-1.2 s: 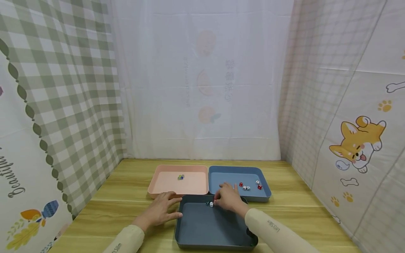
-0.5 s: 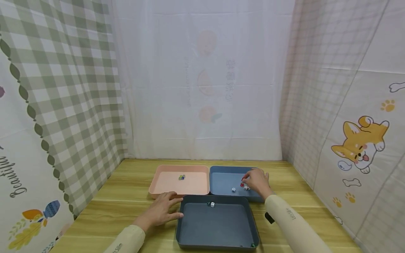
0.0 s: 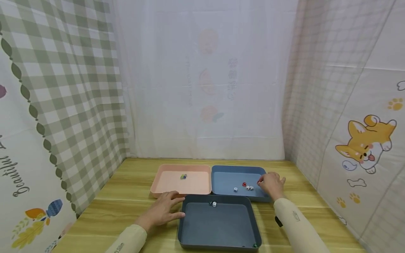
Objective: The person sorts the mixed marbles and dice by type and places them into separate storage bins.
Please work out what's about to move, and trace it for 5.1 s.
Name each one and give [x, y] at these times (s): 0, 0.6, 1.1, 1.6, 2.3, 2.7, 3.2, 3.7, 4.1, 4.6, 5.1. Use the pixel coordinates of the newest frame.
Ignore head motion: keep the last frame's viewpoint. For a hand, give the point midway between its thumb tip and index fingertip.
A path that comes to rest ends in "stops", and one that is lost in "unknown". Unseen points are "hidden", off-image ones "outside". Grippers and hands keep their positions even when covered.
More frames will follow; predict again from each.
white die: [215, 204] [215, 204] [215, 204] [215, 204] [215, 204] [215, 204] [215, 205] [213, 204] [219, 190] [235, 179] [243, 180]
right hand: [264, 185] [264, 181] [257, 184] [248, 183] [220, 187] [218, 201] [219, 209] [219, 208] [224, 193] [239, 182] [248, 183]

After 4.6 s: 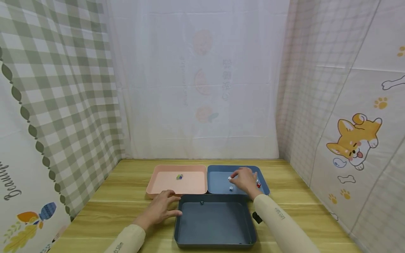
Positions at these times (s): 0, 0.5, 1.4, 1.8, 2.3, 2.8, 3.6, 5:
white die: [230, 178] [238, 179] [236, 188] stops
left hand: [184, 208] [184, 208] [184, 207] [185, 205] [192, 204] [197, 204] [202, 205] [194, 185]
right hand: [235, 181] [243, 182] [244, 181] [243, 184] [244, 196] [247, 203] stops

